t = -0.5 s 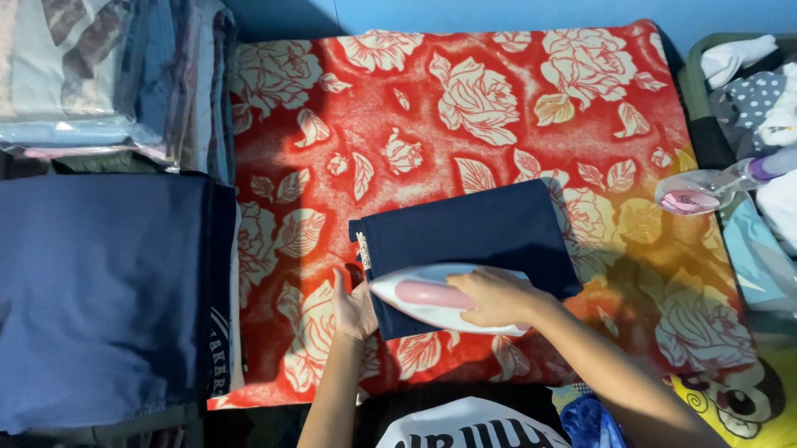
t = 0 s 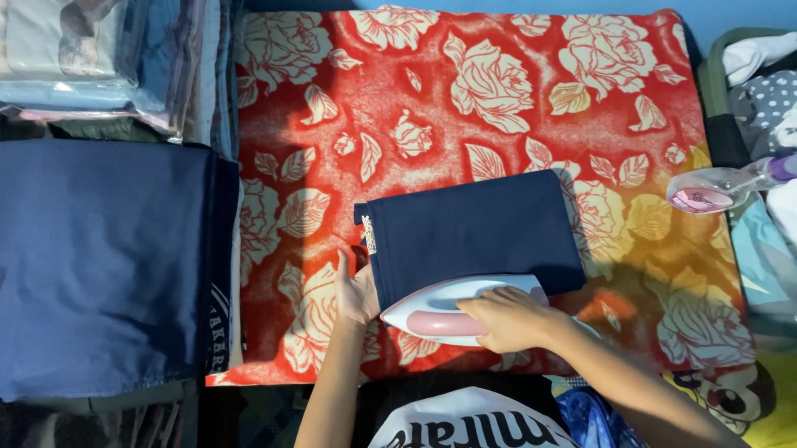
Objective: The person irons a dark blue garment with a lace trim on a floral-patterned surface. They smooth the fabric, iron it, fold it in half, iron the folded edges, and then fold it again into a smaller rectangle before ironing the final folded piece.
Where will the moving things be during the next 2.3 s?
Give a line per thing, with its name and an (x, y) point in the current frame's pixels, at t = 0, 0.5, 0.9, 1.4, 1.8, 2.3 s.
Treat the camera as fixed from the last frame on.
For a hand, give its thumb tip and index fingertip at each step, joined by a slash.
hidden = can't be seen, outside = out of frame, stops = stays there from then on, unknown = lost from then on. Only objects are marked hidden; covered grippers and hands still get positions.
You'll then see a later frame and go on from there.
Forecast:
white and pink iron: (461, 311) (483, 291) (551, 254) (671, 266) (671, 266) hidden
folded navy garment with lace trim: (473, 244) (473, 244) (473, 244) (473, 244) (486, 254) (486, 267)
left hand: (341, 248)/(396, 246) (372, 250)/(395, 250) (409, 268)/(405, 264) (411, 296)/(408, 294) (435, 308)/(423, 302) (432, 350)/(418, 325)
right hand: (479, 339)/(470, 322) (492, 303)/(487, 282) (551, 253)/(560, 239) (603, 297)/(618, 291) (533, 275)/(500, 271) (536, 228)/(549, 215)

